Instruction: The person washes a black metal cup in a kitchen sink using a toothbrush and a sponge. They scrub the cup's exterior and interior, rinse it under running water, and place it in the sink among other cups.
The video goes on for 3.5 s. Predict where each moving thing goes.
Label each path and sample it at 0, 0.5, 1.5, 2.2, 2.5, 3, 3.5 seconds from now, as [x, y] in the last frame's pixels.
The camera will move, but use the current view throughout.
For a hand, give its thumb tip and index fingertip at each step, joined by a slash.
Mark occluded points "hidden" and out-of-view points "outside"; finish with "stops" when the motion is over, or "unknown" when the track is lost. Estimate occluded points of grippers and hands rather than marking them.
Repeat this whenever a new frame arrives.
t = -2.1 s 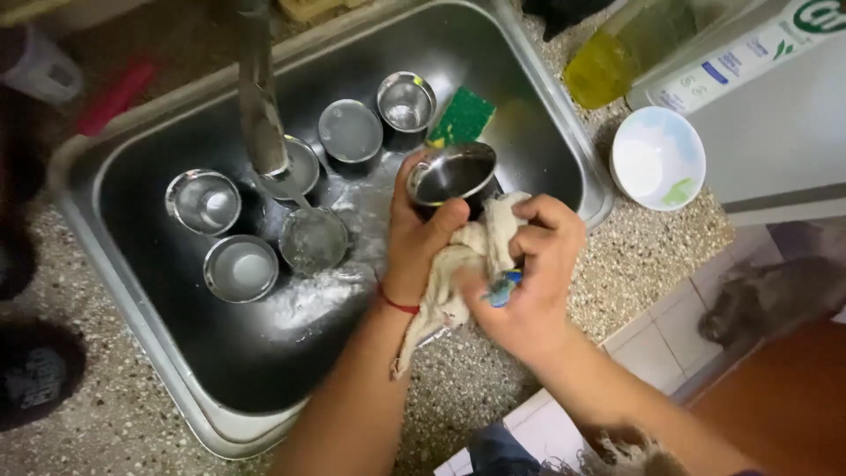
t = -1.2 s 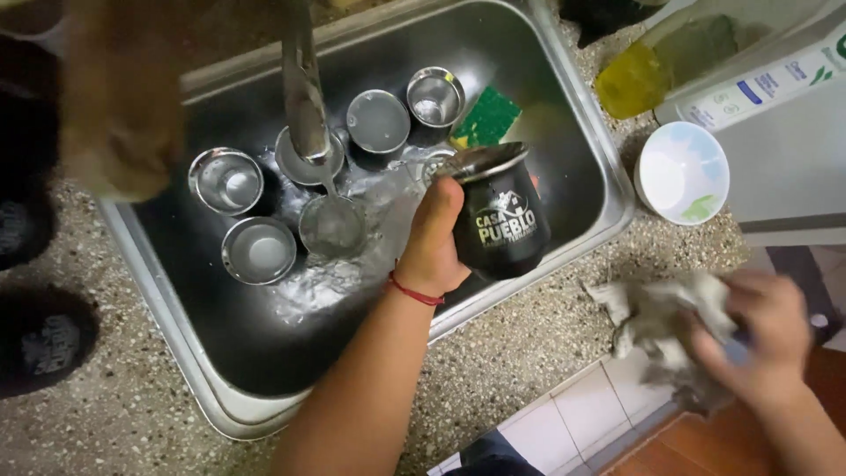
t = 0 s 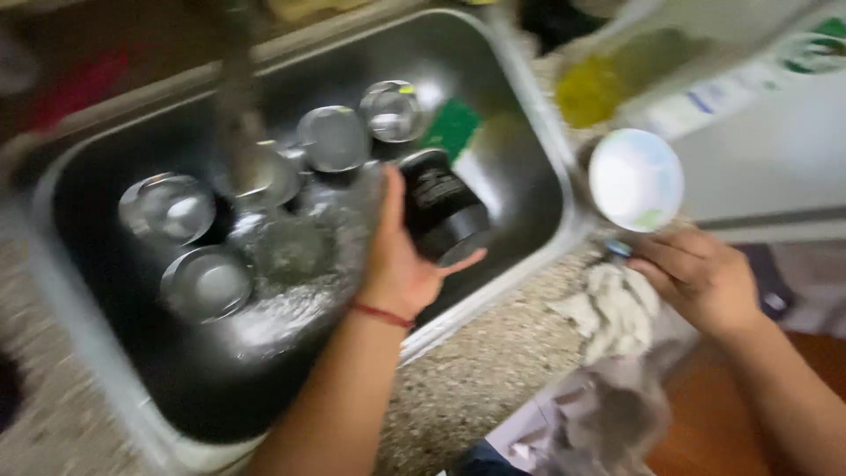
black metal cup with logo: [440, 208] [446, 211] [455, 209] [449, 205] [449, 207] [455, 213] [458, 215]
blue and yellow toothbrush: [632, 257] [648, 263] stops
left hand: [384, 173]/[434, 167] [440, 171]/[432, 161] [423, 178]/[440, 156] [425, 176]/[431, 163] [423, 176]/[432, 166] [407, 180]/[438, 167] [413, 185]/[445, 166]
right hand: [632, 265]/[633, 240] [657, 185]/[658, 233] [539, 396]/[519, 332] [449, 393]/[473, 338] [456, 375]/[475, 320] [503, 400]/[485, 331] [519, 416]/[503, 345]

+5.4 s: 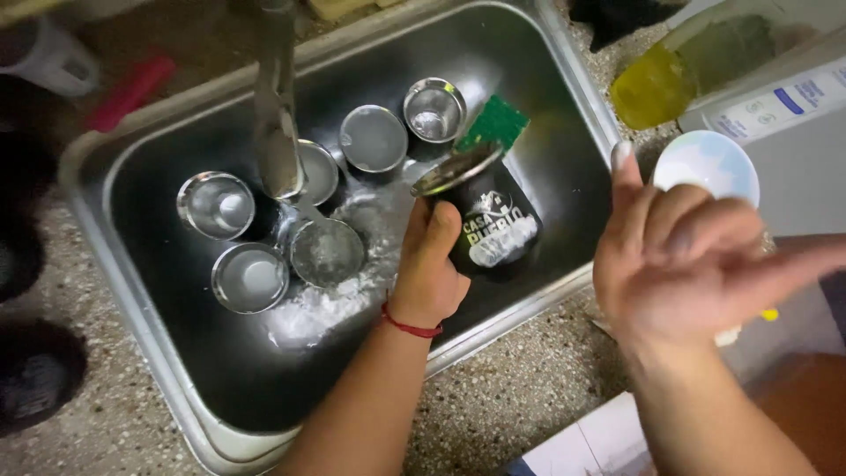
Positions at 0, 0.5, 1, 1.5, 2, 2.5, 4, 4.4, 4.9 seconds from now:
black metal cup with logo: [485, 212] [489, 231] [105, 218] [218, 72] [199, 73] [197, 78] [187, 54] stops
black metal cup with logo: [326, 253] [326, 253] [326, 253] [326, 253] [326, 253] [326, 253] [314, 257] [397, 252] [480, 196]
left hand: [440, 204]/[465, 171] [485, 274]/[480, 188] [156, 244]/[59, 162] [185, 55]/[154, 24] [109, 38]/[75, 10] [115, 96]/[89, 76] [348, 280]/[353, 274] [386, 252]/[378, 263] [433, 206]/[438, 223]
right hand: [823, 261]/[665, 274] [635, 122]/[563, 114] [637, 106]/[550, 120] [638, 85]/[551, 101] [630, 87]/[551, 104] [630, 82]/[549, 105] [290, 219]/[299, 223] [489, 260]/[480, 221] [530, 209]/[530, 145]

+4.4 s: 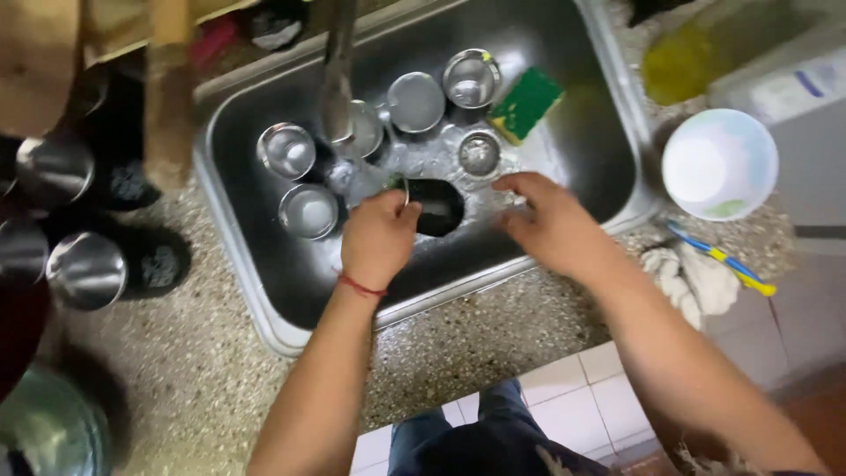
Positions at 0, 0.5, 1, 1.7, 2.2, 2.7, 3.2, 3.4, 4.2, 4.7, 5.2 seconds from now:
black metal cup with logo: [426, 208] [495, 161] [501, 155] [490, 168] [488, 160] [490, 161] [457, 137] [445, 129] [434, 133] stops
blue and yellow toothbrush: [719, 257] [719, 257] [719, 257] [705, 260] [759, 205] [734, 195] [505, 165] [500, 158] [471, 169] [489, 151] [487, 149]
left hand: [416, 206]/[410, 216] [455, 167]/[458, 182] [474, 188]/[478, 194] [451, 194]/[454, 164] [462, 191]/[466, 205] [459, 188]/[461, 204] [434, 163]/[444, 185] [445, 166]/[446, 161] [445, 182]/[443, 157] [445, 183]/[439, 147] [443, 183]/[441, 149]
right hand: [499, 217]/[495, 184] [533, 174]/[542, 119] [548, 178]/[540, 112] [720, 281]/[716, 256] [762, 231]/[761, 201] [757, 209]/[730, 217] [523, 182]/[510, 154] [507, 171]/[500, 150] [481, 167]/[480, 158] [485, 164]/[483, 155] [485, 161]/[480, 153]

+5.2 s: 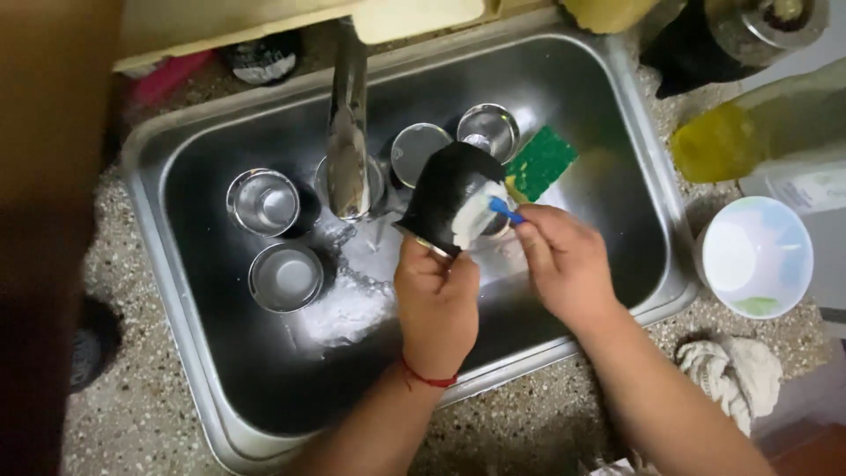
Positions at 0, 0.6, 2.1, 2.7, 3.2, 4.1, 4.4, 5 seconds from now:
blue and yellow toothbrush: [513, 216] [483, 241] [487, 236] [496, 231] [506, 229] [486, 235] [514, 213] [478, 241]
left hand: [462, 255]/[463, 214] [456, 260]/[456, 224] [464, 253]/[467, 224] [458, 254]/[459, 224] [462, 254]/[465, 226] [459, 252]/[461, 235] [463, 250]/[466, 232] [457, 259]/[459, 258]
right hand: [509, 229]/[502, 219] [499, 240]/[495, 230] [501, 235]/[497, 228] [501, 235]/[496, 229] [507, 235]/[501, 232] [494, 240]/[489, 234] [508, 234]/[503, 229] [494, 241]/[484, 242]

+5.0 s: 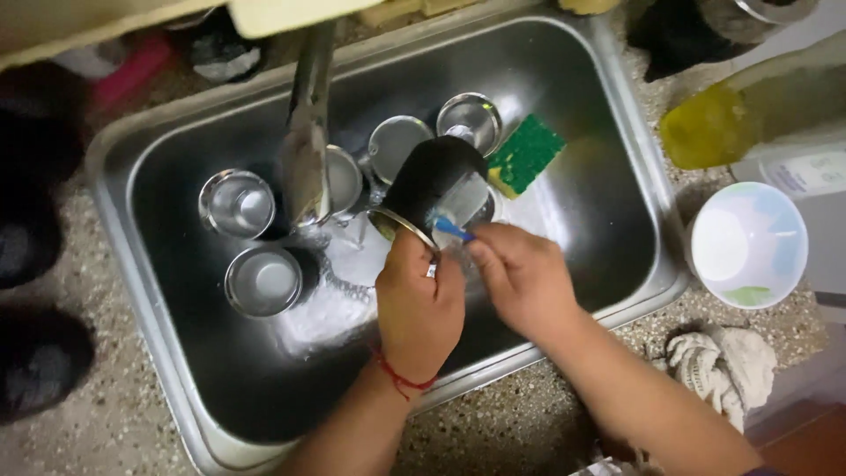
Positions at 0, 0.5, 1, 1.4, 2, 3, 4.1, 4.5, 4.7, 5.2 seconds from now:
black metal cup with logo: [435, 193] [437, 194] [441, 185] [438, 183] [437, 190] [445, 187] [449, 185] [445, 181] [456, 188] [450, 186]
blue and yellow toothbrush: [463, 235] [494, 205] [470, 223] [505, 200] [467, 227] [510, 201] [510, 205] [486, 212] [468, 239] [477, 222]
left hand: [441, 255]/[443, 254] [439, 253]/[439, 242] [437, 243]/[438, 211] [435, 234]/[425, 200] [439, 250]/[434, 214] [419, 229]/[439, 219] [429, 237]/[432, 203] [433, 238]/[439, 208] [437, 238]/[439, 206] [442, 238]/[446, 214]
right hand: [479, 235]/[469, 236] [490, 228]/[483, 227] [475, 237]/[477, 231] [511, 211]/[510, 203] [484, 231]/[488, 225] [498, 217]/[509, 216] [512, 209]/[514, 216] [489, 221]/[493, 232] [481, 236]/[485, 242] [490, 221]/[494, 230]

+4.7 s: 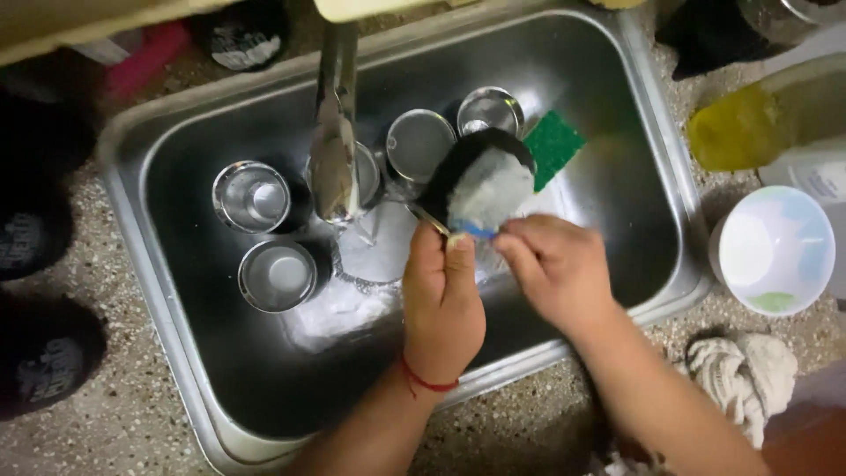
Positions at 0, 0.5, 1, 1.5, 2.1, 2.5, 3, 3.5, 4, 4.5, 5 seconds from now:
black metal cup with logo: [476, 182] [469, 180] [471, 185] [464, 186] [459, 186] [450, 185] [412, 204] [386, 223] [400, 221] [488, 212] [464, 193]
blue and yellow toothbrush: [485, 234] [494, 217] [500, 217] [497, 213] [486, 224] [483, 221] [567, 167] [562, 174] [543, 181] [573, 197] [519, 220]
left hand: [455, 233]/[457, 200] [461, 234]/[464, 208] [472, 241]/[471, 225] [486, 239]/[477, 226] [466, 239]/[467, 220] [408, 216]/[432, 225] [360, 216]/[360, 253] [343, 206]/[344, 235] [350, 250]/[355, 209] [445, 216]/[460, 222] [449, 215]/[456, 183]
right hand: [499, 231]/[502, 237] [508, 216]/[511, 225] [513, 218]/[512, 231] [516, 209]/[512, 226] [514, 215]/[505, 225] [499, 215]/[502, 222] [574, 172]/[555, 198] [563, 182]/[554, 217] [548, 190]/[541, 217] [560, 196]/[518, 163] [535, 220]/[522, 223]

